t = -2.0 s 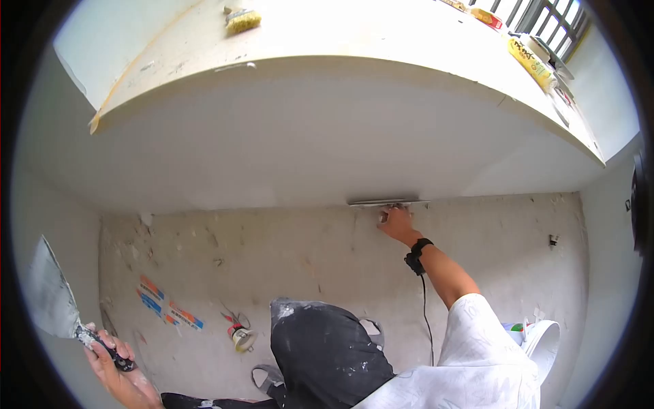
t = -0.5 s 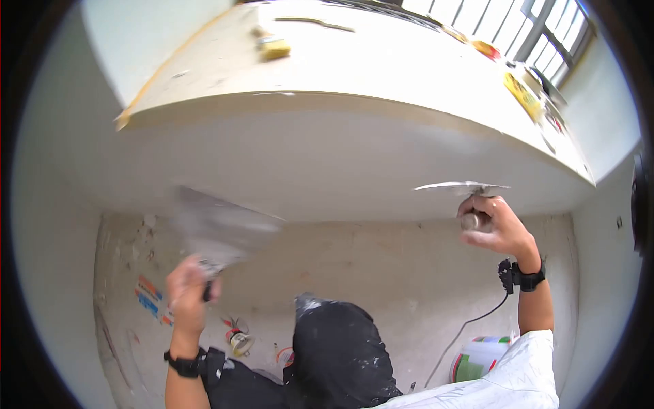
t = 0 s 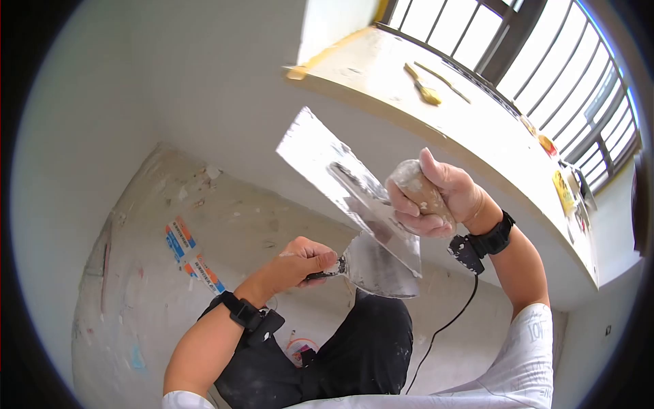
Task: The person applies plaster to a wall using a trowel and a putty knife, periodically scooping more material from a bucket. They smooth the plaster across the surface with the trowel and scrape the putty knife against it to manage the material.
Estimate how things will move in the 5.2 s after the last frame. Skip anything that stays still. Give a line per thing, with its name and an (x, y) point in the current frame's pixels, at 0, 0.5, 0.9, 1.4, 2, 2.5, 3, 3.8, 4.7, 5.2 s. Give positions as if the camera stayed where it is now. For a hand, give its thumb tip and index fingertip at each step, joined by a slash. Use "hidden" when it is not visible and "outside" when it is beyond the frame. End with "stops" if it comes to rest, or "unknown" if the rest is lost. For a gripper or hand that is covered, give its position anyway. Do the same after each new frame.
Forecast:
rectangular steel plastering trowel: (358, 194) (410, 160) (375, 200) (332, 207) (294, 202) (323, 204) (332, 187) (323, 192) (352, 205) (345, 218)
wide putty knife with black handle: (370, 266) (271, 157) (313, 203) (180, 168) (111, 189) (137, 171) (150, 177) (159, 154) (149, 153) (155, 149)
left hand: (338, 253)/(316, 276) (251, 204)/(267, 210) (274, 219)/(284, 200) (191, 203)/(198, 201) (133, 238)/(132, 227) (154, 221)/(155, 210) (167, 230)/(173, 218) (179, 217)/(178, 205) (166, 214)/(168, 200) (174, 214)/(175, 199)
right hand: (424, 141)/(422, 212) (435, 177)/(411, 214) (372, 237)/(370, 203) (322, 229)/(323, 213) (283, 217)/(288, 210) (305, 215)/(313, 209) (316, 210)/(321, 207) (310, 208)/(315, 204) (339, 225)/(346, 218) (329, 235)/(334, 232)

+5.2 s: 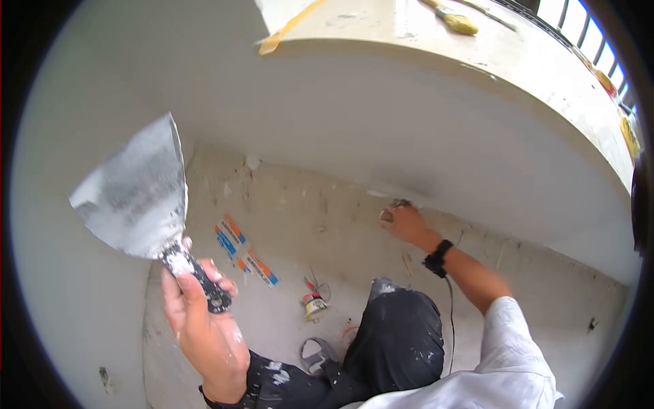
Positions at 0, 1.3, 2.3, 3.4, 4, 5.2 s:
rectangular steel plastering trowel: (399, 201) (411, 199) (576, 219) (507, 153) (331, 112) (338, 148)
wide putty knife with black handle: (146, 204) (149, 197) (150, 202) (136, 206) (145, 211) (141, 220)
left hand: (179, 270)/(185, 243) (190, 274)/(189, 238) (184, 275)/(195, 251) (165, 251)/(176, 230) (169, 245)/(182, 229) (167, 250)/(179, 239)
right hand: (382, 223)/(389, 217) (400, 218)/(404, 217) (561, 258)/(567, 249) (495, 189)/(504, 176) (332, 142)/(339, 131) (324, 173)/(333, 170)

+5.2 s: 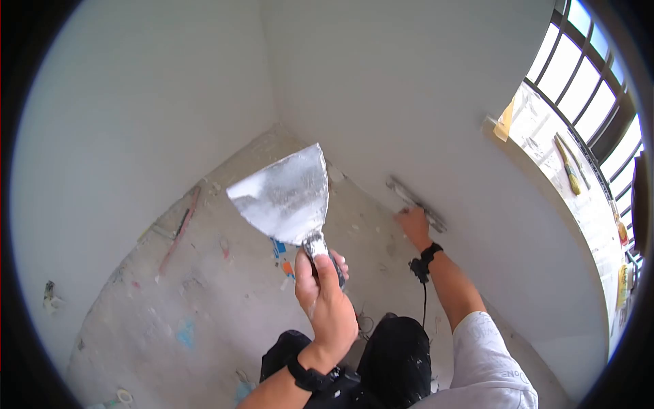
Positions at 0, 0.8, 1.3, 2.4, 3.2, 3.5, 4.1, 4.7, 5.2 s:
rectangular steel plastering trowel: (416, 204) (432, 239) (490, 253) hidden hidden hidden hidden hidden hidden
wide putty knife with black handle: (290, 204) (307, 198) (340, 204) hidden hidden hidden hidden hidden hidden
left hand: (322, 253)/(328, 243) (335, 250)/(344, 247) (368, 242)/(372, 241) unknown
right hand: (396, 216)/(402, 217) (412, 252)/(420, 251) (473, 281)/(483, 280) unknown

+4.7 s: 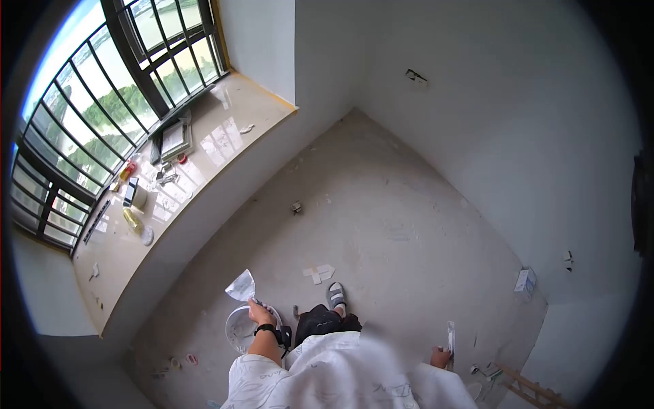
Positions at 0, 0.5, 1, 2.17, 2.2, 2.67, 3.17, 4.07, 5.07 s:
rectangular steel plastering trowel: (451, 346) (404, 215) (269, 131) hidden hidden hidden hidden (194, 183) hidden
wide putty knife with black handle: (243, 288) (225, 333) (283, 366) hidden hidden hidden (306, 334) (260, 341) (238, 325)
left hand: (247, 299)/(257, 304) (235, 337)/(245, 332) (290, 359)/(291, 349) unknown
right hand: (433, 350)/(436, 352) (394, 230)/(399, 225) (267, 148)/(271, 143) unknown

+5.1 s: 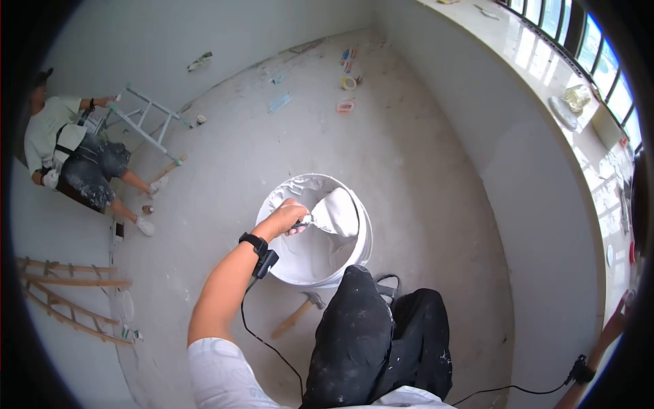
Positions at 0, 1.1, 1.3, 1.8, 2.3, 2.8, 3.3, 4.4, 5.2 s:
rectangular steel plastering trowel: hidden (339, 216) (366, 220) (389, 222) (437, 287) (501, 369) outside outside outside
wide putty knife with black handle: (331, 214) (302, 219) (319, 206) (268, 205) (355, 232) (432, 149) (553, 237) (522, 303) (536, 369)
left hand: (306, 213)/(303, 222) (280, 270)/(277, 242) (284, 255)/(290, 230) (250, 239)/(254, 221) (322, 253)/(316, 263) (386, 183)/(388, 197) (526, 252)/(521, 263) (509, 298)/(515, 290) (525, 361)/(533, 356)

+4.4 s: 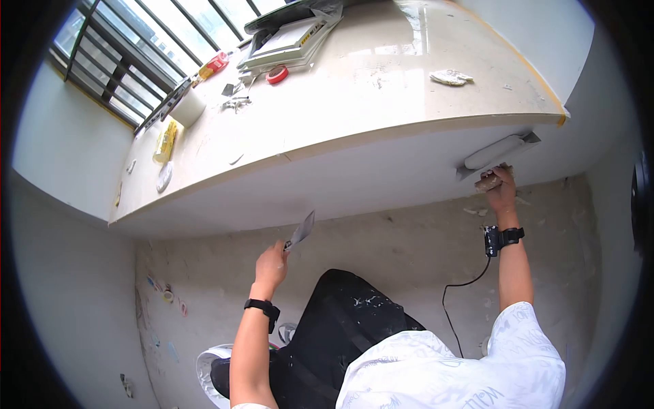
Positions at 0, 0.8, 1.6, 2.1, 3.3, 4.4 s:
rectangular steel plastering trowel: (498, 156) (496, 159) (403, 165) (267, 191) (508, 174) (214, 201)
wide putty knife with black handle: (300, 232) (400, 185) (150, 263) (137, 260) (153, 275) (138, 277)
left hand: (286, 252)/(282, 245) (382, 208)/(380, 196) (161, 271)/(166, 270) (154, 271)/(161, 270) (171, 277)/(177, 279) (153, 278)/(157, 277)
right hand: (495, 168)/(499, 164) (495, 164)/(494, 154) (398, 185)/(405, 181) (259, 209)/(265, 208) (505, 185)/(508, 176) (216, 216)/(219, 209)

